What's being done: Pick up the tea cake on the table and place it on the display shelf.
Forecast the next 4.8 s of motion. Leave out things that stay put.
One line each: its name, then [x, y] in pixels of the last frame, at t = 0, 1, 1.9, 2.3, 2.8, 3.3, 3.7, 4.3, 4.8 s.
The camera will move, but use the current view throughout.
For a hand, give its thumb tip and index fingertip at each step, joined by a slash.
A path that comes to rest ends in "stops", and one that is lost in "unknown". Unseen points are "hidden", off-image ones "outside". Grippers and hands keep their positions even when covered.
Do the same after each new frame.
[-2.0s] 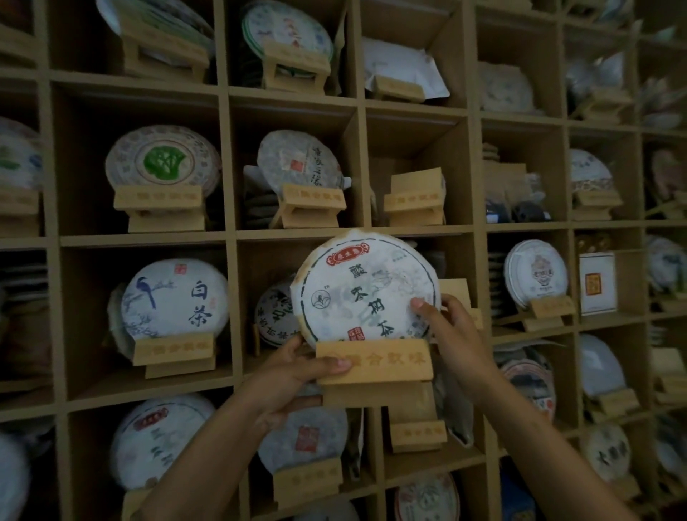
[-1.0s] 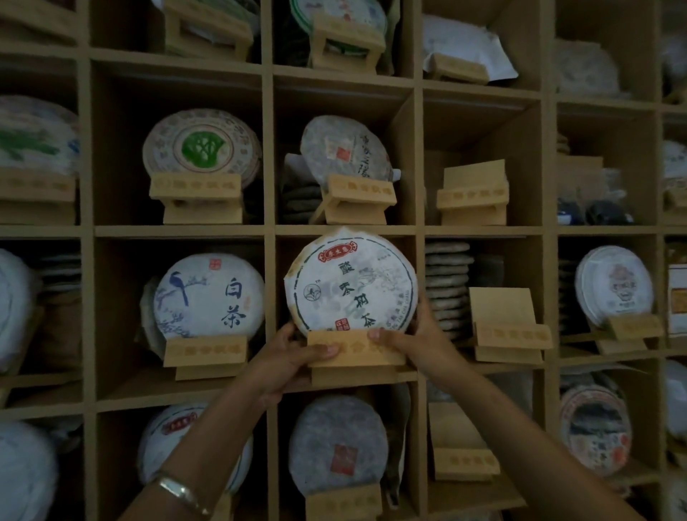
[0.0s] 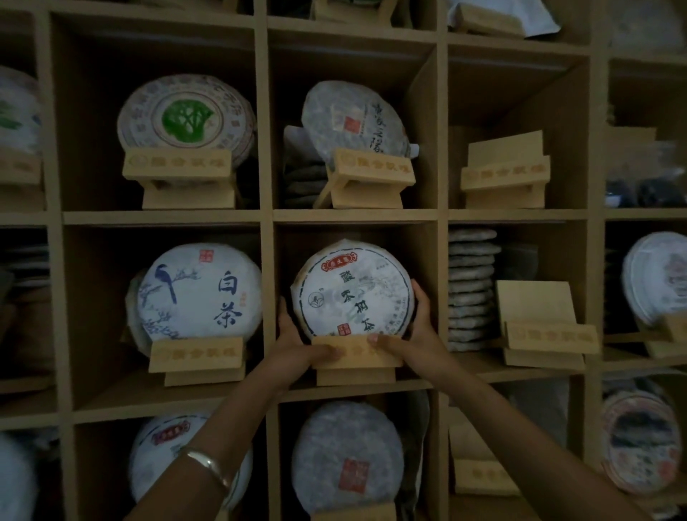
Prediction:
left hand: [345, 352]/[287, 298] [332, 299]/[325, 291] [325, 319]/[307, 312] [338, 354]/[320, 329] [333, 346]/[314, 329] [325, 368]/[307, 357] [389, 448]/[396, 438] unknown
right hand: [369, 342]/[407, 282] [390, 290]/[382, 288] [391, 320]/[389, 324] [376, 347]/[392, 328] [371, 342]/[386, 327] [384, 360]/[391, 348] [465, 440]/[466, 434] unknown

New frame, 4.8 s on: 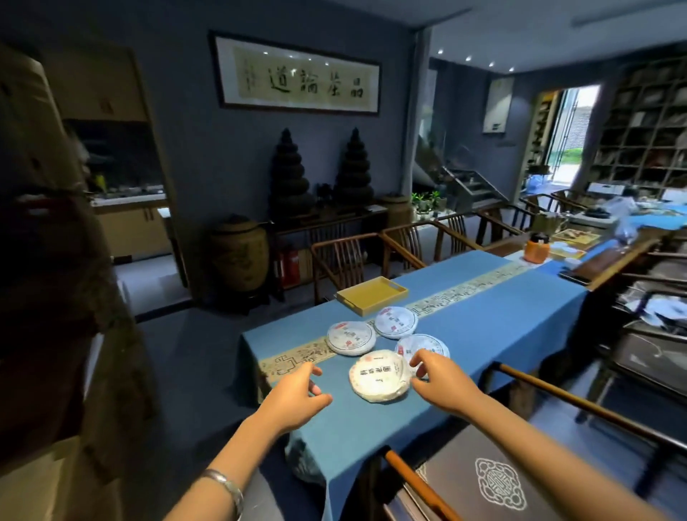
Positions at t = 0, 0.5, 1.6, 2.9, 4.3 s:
cream tea cake with black calligraphy: [380, 375] [380, 375] [380, 370] [287, 293] hidden
left hand: [331, 395]/[323, 373] [339, 382]/[331, 371] [365, 381]/[351, 376] [283, 297]/[254, 289] unknown
right hand: [413, 379]/[412, 366] [410, 368]/[410, 360] [393, 374]/[401, 378] [307, 291]/[309, 286] outside

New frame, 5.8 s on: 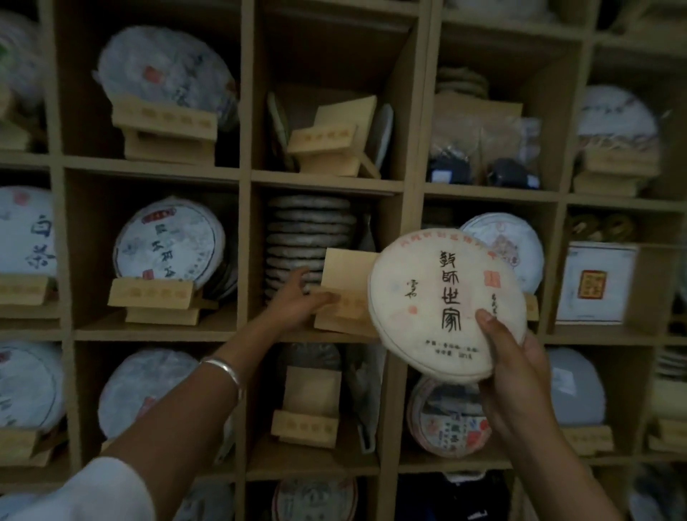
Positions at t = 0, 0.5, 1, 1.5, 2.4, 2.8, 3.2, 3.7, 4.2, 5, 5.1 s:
cream tea cake with black calligraphy: [447, 304] [462, 295] [466, 269] [459, 270] [423, 296] [412, 312] [385, 304] [358, 273] [345, 247] [351, 256] [351, 255]
wooden display stand: [349, 294] [350, 294] [366, 324] [408, 392] [401, 397] [389, 412] [366, 400] [342, 349] [333, 305] [339, 309] [341, 309]
left hand: [339, 297]/[311, 270] [350, 299]/[328, 281] [368, 326]/[359, 279] [405, 377]/[392, 306] [402, 384]/[387, 326] [398, 402]/[375, 337] [372, 385]/[350, 333] [343, 337]/[334, 301] [336, 300]/[327, 272] [344, 300]/[335, 280] [346, 302]/[336, 281]
right hand: [478, 317]/[480, 295] [493, 308]/[501, 287] [500, 284]/[511, 259] [492, 286]/[511, 260] [477, 262]/[494, 254] [451, 271]/[447, 279] [426, 270]/[438, 264] [391, 248]/[394, 258] [378, 263]/[394, 263] [370, 293]/[374, 307] [369, 294]/[375, 313]

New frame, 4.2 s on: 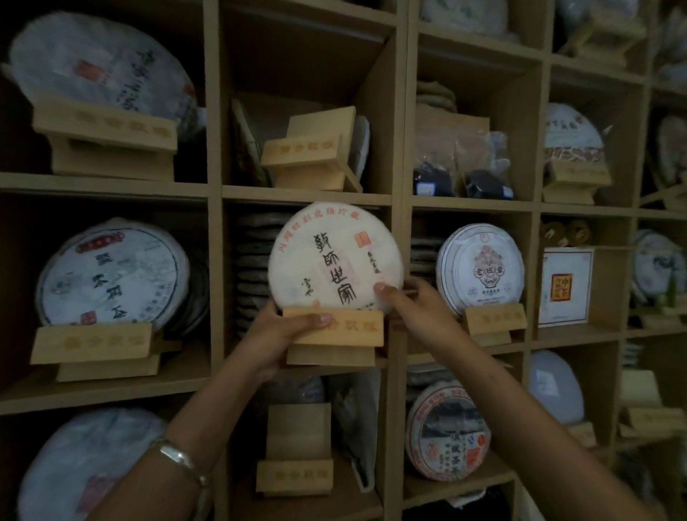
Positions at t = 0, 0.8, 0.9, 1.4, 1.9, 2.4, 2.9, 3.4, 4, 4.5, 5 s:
left hand: [336, 329]/[317, 296] [339, 325]/[322, 303] [340, 327]/[323, 304] [329, 314]/[309, 301] [320, 320]/[305, 298] [323, 317]/[302, 303] [313, 324]/[291, 307] [307, 330]/[280, 329] [359, 422]/[355, 407] outside unknown
right hand: [377, 283]/[389, 281] [366, 316]/[371, 331] [366, 317]/[372, 337] [367, 318]/[372, 335] [363, 327]/[365, 334] [364, 325]/[371, 351] [362, 325]/[371, 343] [364, 325]/[383, 333] [403, 373]/[420, 364] outside unknown

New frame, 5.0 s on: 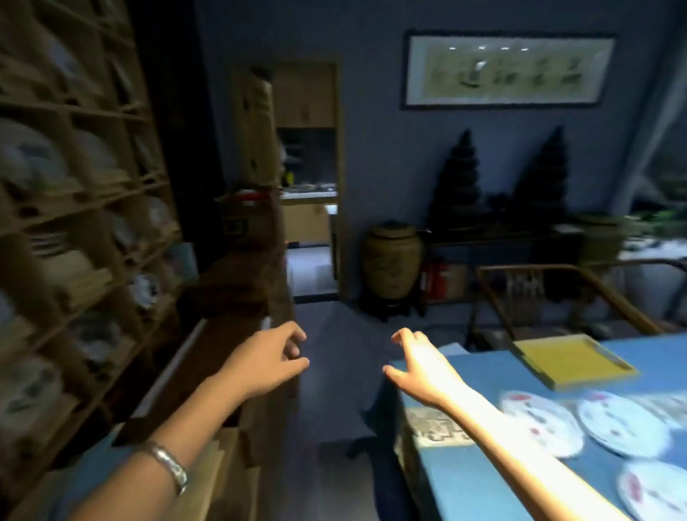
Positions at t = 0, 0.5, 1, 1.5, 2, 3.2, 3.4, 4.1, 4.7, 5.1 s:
white tea cake with red label and dark ring: [541, 423] [541, 423] [541, 423] [534, 421] [530, 410] [322, 303] [208, 322] outside outside outside
left hand: [308, 363]/[305, 344] [513, 381]/[506, 367] [504, 412]/[490, 398] [520, 415]/[501, 408] [514, 392]/[493, 393] [335, 330]/[272, 315] [232, 353]/[133, 346] unknown
right hand: [384, 364]/[394, 337] [590, 399]/[598, 383] [581, 424]/[593, 424] [560, 423]/[567, 429] [551, 408]/[559, 410] [373, 286]/[355, 283] [299, 286]/[288, 258] outside outside outside

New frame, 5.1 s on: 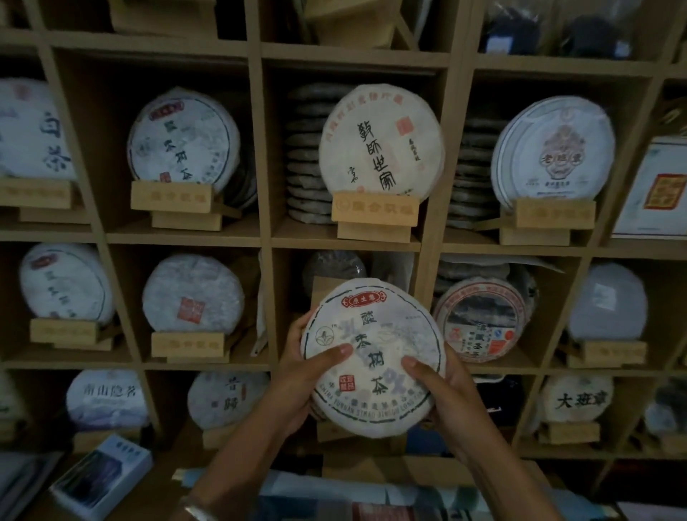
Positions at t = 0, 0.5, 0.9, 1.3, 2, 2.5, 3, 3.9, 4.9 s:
white tea cake with red label and dark ring: [374, 357] [413, 342] [438, 351] [446, 361] [456, 318] [466, 319] [451, 344] [362, 324] [330, 305]
wooden display stand: [325, 288] [333, 312] [334, 316] [343, 318] [391, 408] [427, 428] [427, 449] [356, 415] [328, 368]
left hand: [352, 350]/[330, 315] [328, 325]/[304, 295] [327, 335]/[308, 307] [344, 341]/[324, 318] [372, 429]/[372, 379] [411, 457]/[399, 372] [401, 485]/[396, 393] [333, 435]/[328, 368] [314, 369]/[310, 341]
right hand: [402, 361]/[406, 328] [437, 352]/[446, 327] [466, 364]/[474, 335] [475, 377]/[486, 346] [488, 351]/[508, 308] [518, 369]/[556, 317] [535, 361]/[512, 347] [401, 383]/[407, 359] [344, 358]/[350, 339]

